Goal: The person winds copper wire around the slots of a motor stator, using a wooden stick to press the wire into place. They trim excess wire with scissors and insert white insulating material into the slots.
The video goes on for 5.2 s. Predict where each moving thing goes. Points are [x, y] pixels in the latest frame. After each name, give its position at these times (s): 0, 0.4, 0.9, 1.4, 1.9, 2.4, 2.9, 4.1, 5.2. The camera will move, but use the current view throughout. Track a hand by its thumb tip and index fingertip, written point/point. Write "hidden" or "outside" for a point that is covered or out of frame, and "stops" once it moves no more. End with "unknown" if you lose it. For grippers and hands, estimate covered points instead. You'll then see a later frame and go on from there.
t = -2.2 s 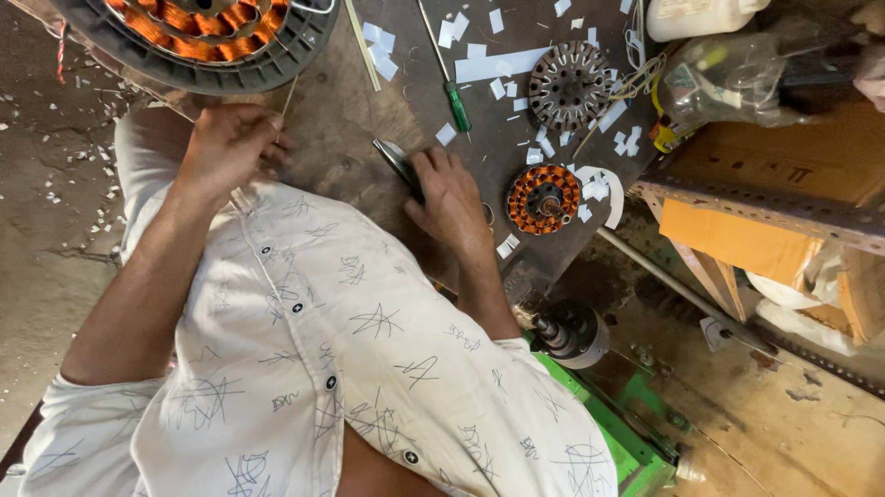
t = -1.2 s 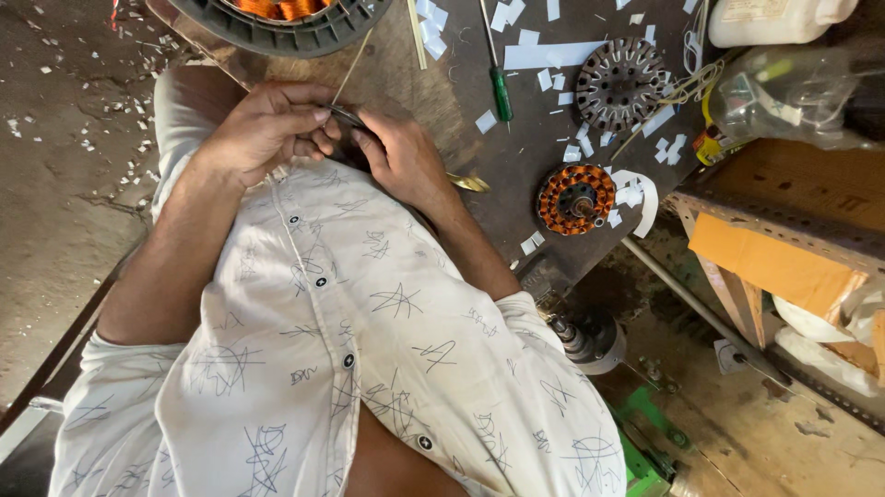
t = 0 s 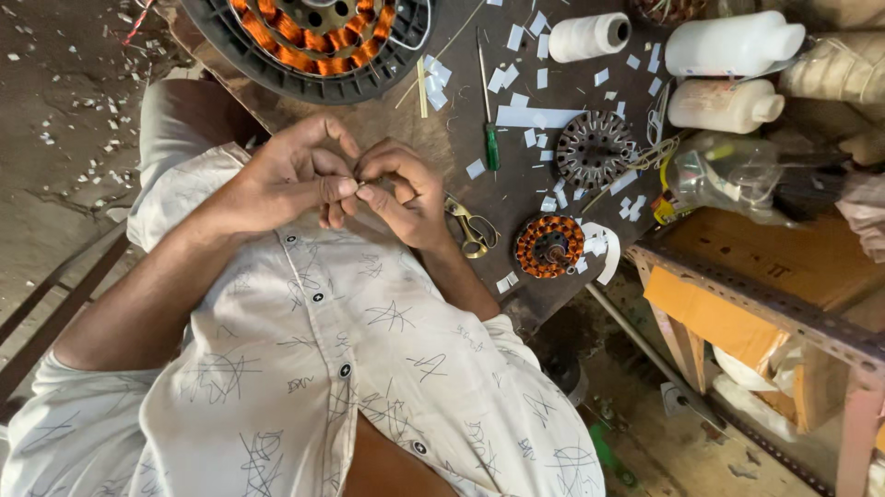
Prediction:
large copper-wound stator with shaft: [318, 11] [318, 11] outside [327, 10] [326, 6] [326, 11] [326, 17] [312, 14] [308, 28]
short cream sleeve piece: [359, 184] [419, 154] [470, 128] hidden hidden hidden hidden hidden hidden
left hand: [352, 183]/[355, 157] [365, 154]/[353, 137] [381, 127]/[398, 84] [391, 126]/[408, 84] [392, 120]/[410, 73] [385, 136]/[397, 97] [378, 137]/[392, 95] [387, 165]/[389, 132] [295, 152]/[291, 115]
right hand: [361, 191]/[364, 180] [431, 154]/[426, 148] [479, 125]/[479, 113] [488, 122]/[499, 115] [472, 120]/[484, 119] [443, 127]/[457, 116] [425, 117]/[443, 123] [407, 150]/[416, 156] [387, 103]/[431, 63]

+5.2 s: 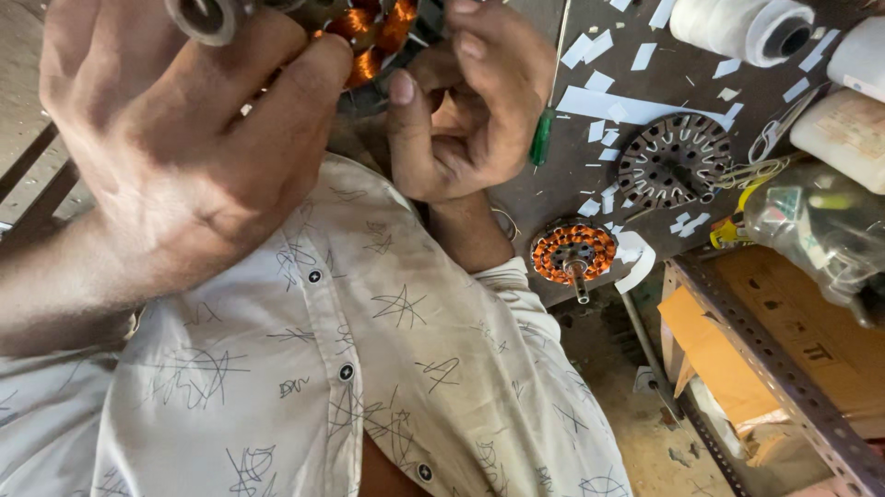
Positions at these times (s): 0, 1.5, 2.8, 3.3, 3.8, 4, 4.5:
large copper-wound stator with shaft: [270, 21] [297, 16] outside outside outside outside [282, 13]
round grey ribbed plastic stand: [366, 76] [366, 76] [366, 76] outside outside outside [266, 47]
left hand: [276, 131]/[267, 94] [312, 78]/[328, 47] [332, 47]/[341, 41] outside outside [283, 54]/outside [314, 145]/[324, 128]
right hand: [412, 68]/[477, 44] [410, 47]/[465, 23] outside unknown

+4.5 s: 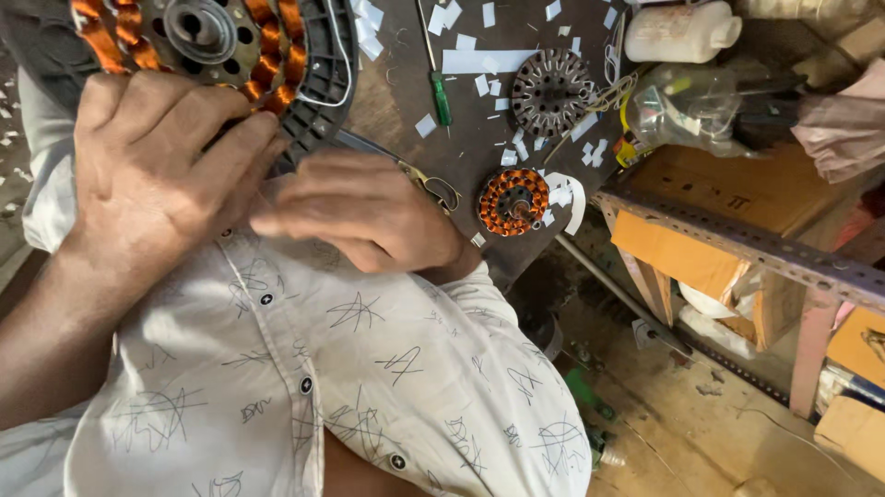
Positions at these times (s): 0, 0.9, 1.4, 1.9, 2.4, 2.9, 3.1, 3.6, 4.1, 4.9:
brass-handled scissors: [400, 164] [400, 164] [400, 164] [401, 162] [380, 165] [328, 146] [327, 142] [361, 139] [397, 166] [360, 142]
round grey ribbed plastic stand: [187, 62] [199, 67] [214, 13] [214, 13] hidden hidden hidden hidden hidden hidden
long thin cream insulating sleeve: [331, 42] [331, 42] [331, 42] [297, 48] [309, 64] [311, 69] [311, 67] [288, 53] [300, 60] [318, 71]
left hand: [253, 152]/[257, 123] [249, 175]/[119, 53] [265, 104]/[247, 80] [273, 74]/[259, 57] [283, 86]/[290, 91] [278, 93]/[283, 105] [281, 91]/[288, 103] [272, 78]/[270, 68] unknown
right hand: [304, 234]/[276, 221] [354, 82]/[349, 51] [302, 117]/[284, 59] [439, 205]/[437, 177] [414, 206]/[407, 210] [364, 180]/[372, 186] [355, 178]/[367, 185] [372, 186]/[386, 184] [412, 206]/[417, 205] [370, 190]/[385, 188]

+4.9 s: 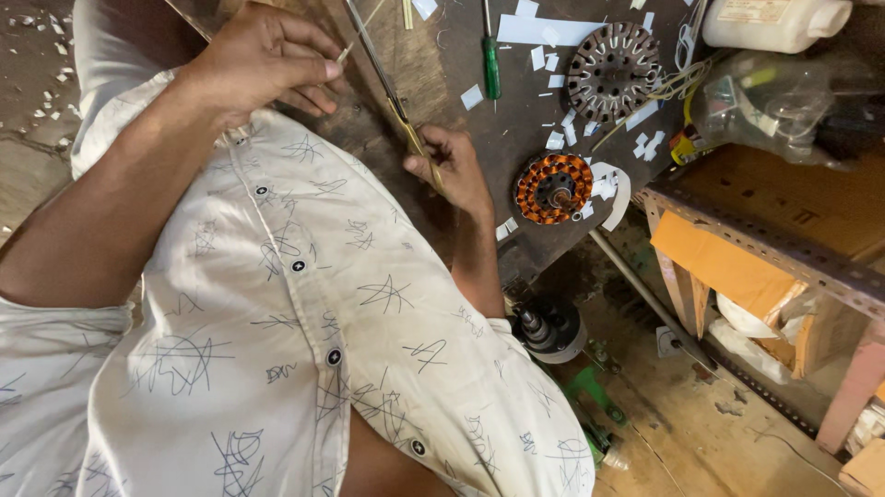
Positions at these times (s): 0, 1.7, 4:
brass-handled scissors: [398, 109] [419, 130] [440, 140]
right hand: [403, 162]/[418, 161] [422, 176]/[436, 173] [437, 184]/[447, 182]

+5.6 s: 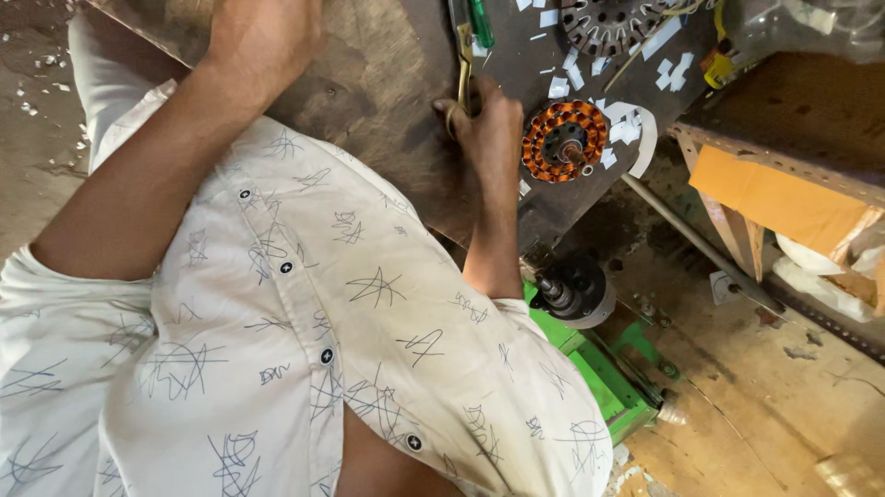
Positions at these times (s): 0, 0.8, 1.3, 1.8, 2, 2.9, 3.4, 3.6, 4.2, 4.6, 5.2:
brass-handled scissors: [463, 41] hidden hidden hidden hidden [421, 2] stops
round grey ribbed plastic stand: hidden outside outside outside outside outside outside outside [231, 5] stops
short cream sleeve piece: hidden hidden hidden hidden hidden [416, 230] outside outside outside outside [546, 6]
short cream sleeve piece: hidden hidden hidden hidden hidden [358, 222] [355, 144] [354, 108] outside outside outside

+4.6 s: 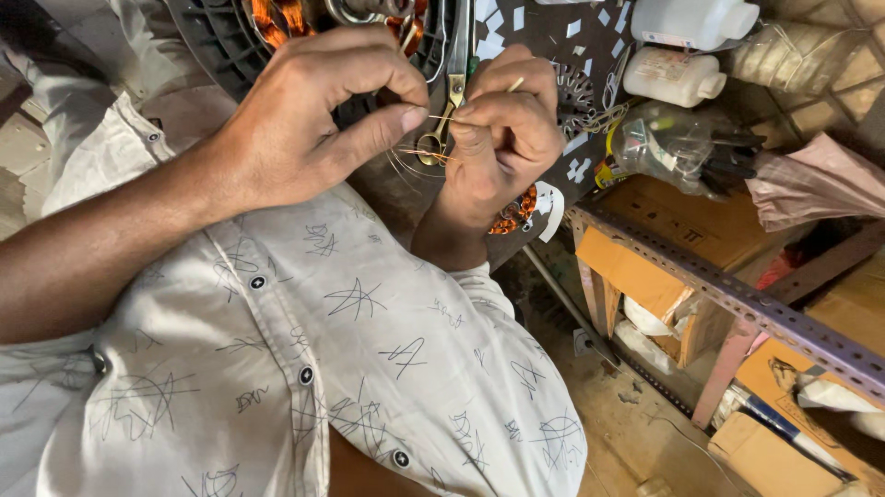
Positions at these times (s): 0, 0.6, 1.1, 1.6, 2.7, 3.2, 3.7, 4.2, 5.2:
large copper-wound stator with shaft: [339, 7] [339, 7] [339, 7] [339, 7] [339, 7] [375, 48] [362, 71] [379, 69] [349, 50]
short cream sleeve piece: [512, 88] [532, 109] [516, 124] [491, 124] [446, 92] [404, 70] hidden hidden hidden
short cream sleeve piece: [408, 39] [422, 48] [431, 47] [431, 46] [397, 45] hidden hidden hidden [608, 165]
left hand: [416, 119]/[404, 109] [423, 133]/[409, 129] [434, 134]/[428, 126] [451, 129]/[433, 127] [380, 94]/[393, 80] [351, 86]/[361, 79] [322, 73]/[333, 69] [318, 79]/[343, 73] [300, 93]/[326, 78]
right hand: [451, 121]/[463, 112] [516, 119]/[576, 77] [501, 136]/[551, 90] [502, 135]/[521, 109] [431, 99]/[446, 84] [422, 83]/[423, 78] [400, 65]/[397, 65] [410, 82]/[402, 75] [568, 185]/[583, 161]

